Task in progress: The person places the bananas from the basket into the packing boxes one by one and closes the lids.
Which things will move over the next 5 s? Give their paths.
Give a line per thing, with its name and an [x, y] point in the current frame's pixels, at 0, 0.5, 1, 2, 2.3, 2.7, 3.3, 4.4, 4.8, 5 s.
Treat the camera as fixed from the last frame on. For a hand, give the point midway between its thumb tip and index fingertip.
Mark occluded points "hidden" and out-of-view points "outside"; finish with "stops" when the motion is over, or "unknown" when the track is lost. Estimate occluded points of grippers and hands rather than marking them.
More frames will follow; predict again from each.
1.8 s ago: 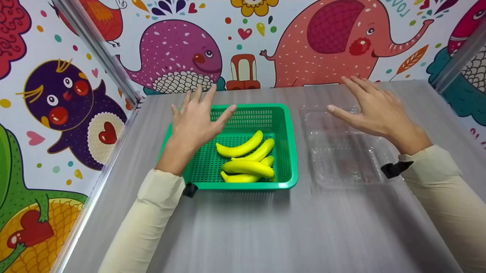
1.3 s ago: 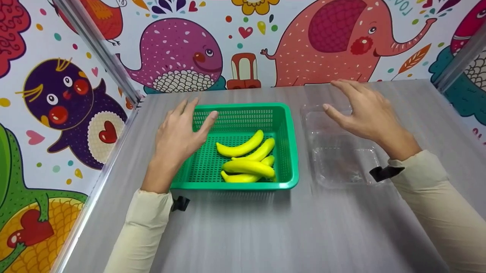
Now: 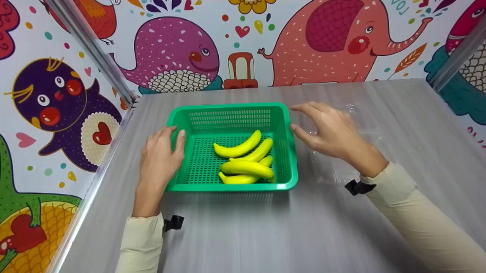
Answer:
yellow banana: [248, 168] [248, 168] [248, 168] [246, 166] [246, 167] [245, 166] [247, 160] [259, 141] [264, 137] [270, 134]
left hand: [179, 132] [166, 144] [163, 151] [163, 156] stops
right hand: [291, 122] [277, 134] [265, 157] [250, 172] [251, 175] [251, 173] [257, 167] [273, 153] [278, 150] [286, 146]

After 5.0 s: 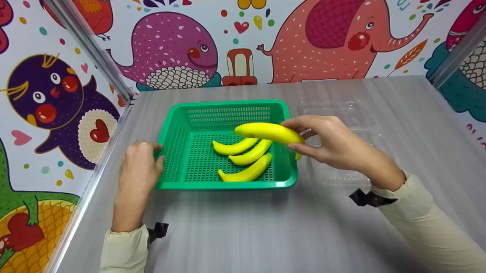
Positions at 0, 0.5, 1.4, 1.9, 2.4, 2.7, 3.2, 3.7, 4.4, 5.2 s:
yellow banana: [270, 131] [289, 129] [316, 130] [326, 128] [338, 135] [342, 136] [344, 143] [343, 144] stops
right hand: [285, 143] [302, 140] [328, 139] [339, 137] [351, 143] [355, 145] [355, 149] [351, 149] [351, 152] [339, 147]

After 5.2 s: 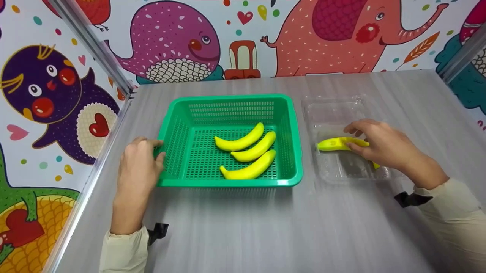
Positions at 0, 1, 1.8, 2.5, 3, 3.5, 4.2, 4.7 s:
yellow banana: [251, 171] [251, 171] [251, 171] [251, 171] [249, 172] [251, 171] [246, 163] [253, 156]
right hand: [345, 144] [296, 146] [267, 155] [253, 167] [253, 172] [256, 173] [257, 165] [266, 160]

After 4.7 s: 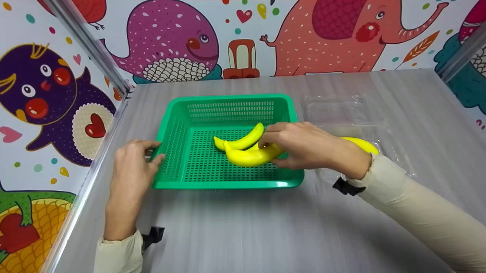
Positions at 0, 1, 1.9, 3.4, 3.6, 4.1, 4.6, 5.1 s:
yellow banana: [254, 157] [278, 154] [325, 148] [358, 158] [360, 160] [358, 166] [360, 169] [361, 170]
right hand: [267, 161] [292, 160] [332, 159] [365, 167] [364, 170] [365, 176] [363, 175] [340, 157]

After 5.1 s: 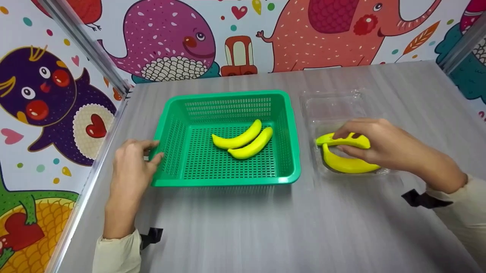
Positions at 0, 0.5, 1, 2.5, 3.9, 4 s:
yellow banana: [253, 148] [253, 148] [253, 148] [252, 154] [293, 120] [295, 122]
right hand: [337, 152] [291, 149] [265, 151] [253, 155] [298, 128] [301, 130]

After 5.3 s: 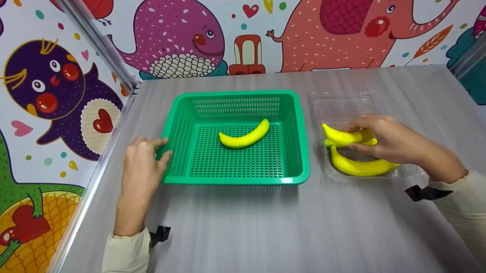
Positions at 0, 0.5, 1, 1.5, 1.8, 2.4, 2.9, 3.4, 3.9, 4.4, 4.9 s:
yellow banana: [345, 138] [349, 141] [349, 140] [352, 144] [361, 156] stops
right hand: [346, 146] [351, 148] [351, 147] [353, 147] [353, 146] [340, 135] [311, 135] [281, 140] [265, 142] [259, 143] [254, 142]

